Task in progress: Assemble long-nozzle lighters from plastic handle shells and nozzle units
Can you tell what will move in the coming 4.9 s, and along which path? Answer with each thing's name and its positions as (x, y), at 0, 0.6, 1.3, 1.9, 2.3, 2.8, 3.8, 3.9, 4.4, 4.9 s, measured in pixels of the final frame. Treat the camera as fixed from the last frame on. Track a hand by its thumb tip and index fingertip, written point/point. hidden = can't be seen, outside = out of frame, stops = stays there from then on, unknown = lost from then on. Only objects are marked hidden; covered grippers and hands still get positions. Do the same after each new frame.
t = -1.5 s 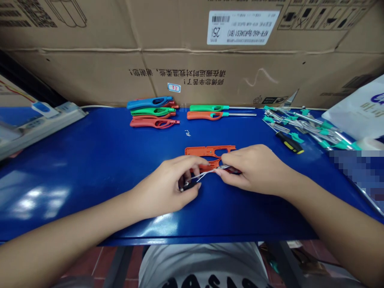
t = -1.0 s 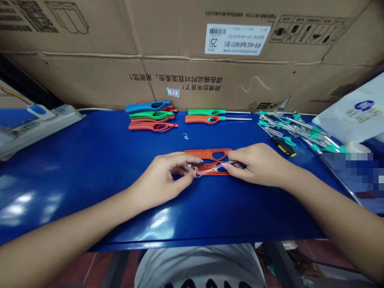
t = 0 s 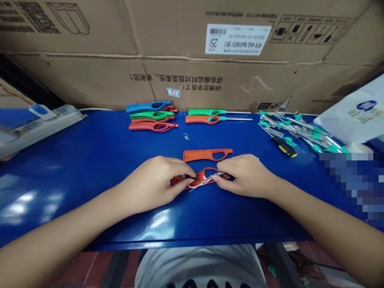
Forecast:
metal nozzle unit with wires and teal collar: (221, 174) (234, 172) (235, 179) (235, 178) (234, 175) (227, 173) (235, 170) (235, 170) (231, 167) (223, 173)
left hand: (190, 180)/(198, 181) (200, 181)/(209, 182) (200, 180)/(203, 181) (196, 186)/(204, 179) (197, 184)/(204, 177) (195, 181)/(200, 176) (195, 181)/(200, 176) (195, 181)/(200, 176) (196, 181)/(201, 176) (199, 180)/(205, 172)
right hand: (215, 175)/(226, 178) (228, 175)/(245, 179) (230, 183)/(249, 187) (231, 181)/(248, 186) (227, 178)/(237, 178) (229, 174)/(231, 177) (225, 172)/(226, 173) (224, 171)/(227, 175) (221, 170)/(217, 167) (218, 178)/(216, 177)

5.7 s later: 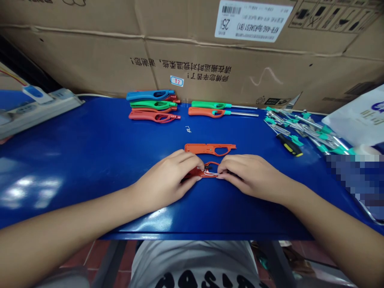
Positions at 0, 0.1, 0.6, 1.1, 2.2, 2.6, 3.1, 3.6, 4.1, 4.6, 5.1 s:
orange handle shell half: (201, 172) (201, 172) (203, 172) (202, 172) (208, 172) (210, 172) (207, 174) (207, 173) (208, 172) stops
metal nozzle unit with wires and teal collar: (223, 173) (222, 174) (229, 174) (225, 174) (230, 172) (234, 173) (233, 174) (232, 174) (233, 173) stops
left hand: (199, 177)/(204, 174) (199, 175)/(206, 175) (201, 175)/(207, 178) (201, 176)/(206, 174) (198, 179)/(212, 178) (199, 180)/(213, 181) (198, 182)/(212, 183) (199, 180)/(212, 181) stops

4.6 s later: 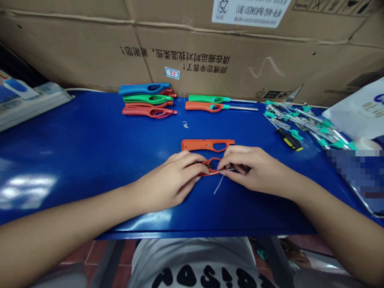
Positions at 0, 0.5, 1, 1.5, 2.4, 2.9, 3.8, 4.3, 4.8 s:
left hand: (199, 178)/(211, 176) (200, 178)/(212, 176) (200, 177)/(212, 175) (200, 178)/(213, 175) (195, 178)/(219, 173) stops

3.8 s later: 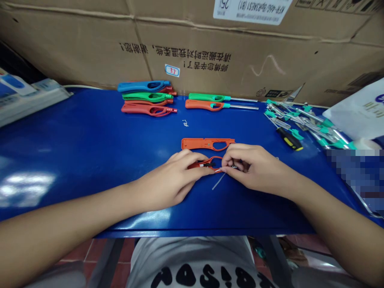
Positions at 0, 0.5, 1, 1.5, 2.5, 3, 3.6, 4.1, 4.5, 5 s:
left hand: (197, 177)/(217, 172) (197, 177)/(218, 173) (198, 177)/(217, 173) (197, 178)/(217, 173) (200, 176)/(217, 173) (199, 173)/(208, 165) (195, 178)/(211, 170) (194, 178)/(214, 174) (195, 174)/(216, 174) (200, 174)/(218, 173)
right hand: (225, 167)/(227, 172) (223, 165)/(224, 169) (225, 167)/(220, 171) (225, 167)/(221, 173) (222, 168)/(216, 162) (223, 163)/(220, 164) (223, 168)/(225, 171) (231, 174)/(229, 175) (229, 173)/(229, 179) (227, 168)/(227, 173)

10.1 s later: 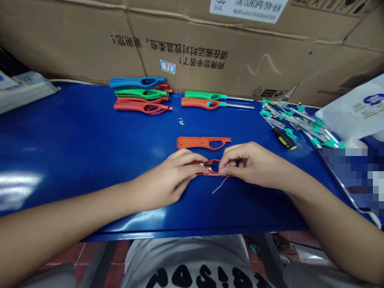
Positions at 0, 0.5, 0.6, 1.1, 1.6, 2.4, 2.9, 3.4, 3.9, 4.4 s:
metal nozzle unit with wires and teal collar: (236, 165) (236, 167) (236, 166) (238, 168) (229, 172) (233, 167) (236, 164) (234, 167) (225, 169) (241, 161)
left hand: (196, 174)/(213, 173) (196, 176)/(213, 175) (196, 176)/(212, 175) (192, 180)/(209, 177) (191, 180)/(209, 177) (189, 179)/(212, 173) (188, 181)/(213, 173) (185, 182)/(212, 172) (191, 179)/(213, 174) (193, 174)/(207, 170)
right hand: (221, 169)/(220, 175) (222, 171)/(222, 177) (222, 169)/(221, 176) (220, 170)/(217, 175) (222, 172)/(219, 179) (221, 168)/(222, 173) (220, 167)/(223, 170) (220, 167)/(224, 171) (221, 169)/(219, 175) (236, 137)/(240, 143)

